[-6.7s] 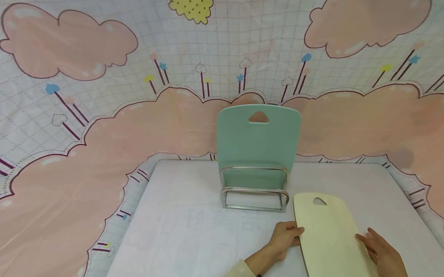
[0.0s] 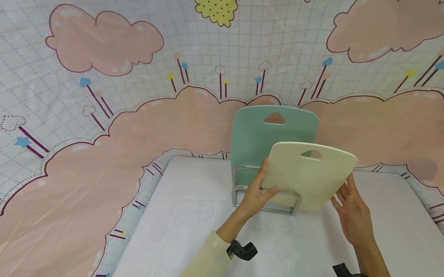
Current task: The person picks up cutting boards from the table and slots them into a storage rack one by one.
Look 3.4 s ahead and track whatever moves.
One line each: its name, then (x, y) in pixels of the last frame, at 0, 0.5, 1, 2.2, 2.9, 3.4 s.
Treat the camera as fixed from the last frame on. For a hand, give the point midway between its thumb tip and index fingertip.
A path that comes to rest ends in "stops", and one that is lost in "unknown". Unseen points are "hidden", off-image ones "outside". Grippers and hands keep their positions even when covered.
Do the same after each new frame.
cream cutting board: (306, 178) (298, 176) (290, 177) (271, 182) stops
left hand: (268, 172) (261, 169) (255, 170) (239, 175) stops
right hand: (342, 182) (331, 181) (325, 181) (302, 183) (303, 183) (303, 178)

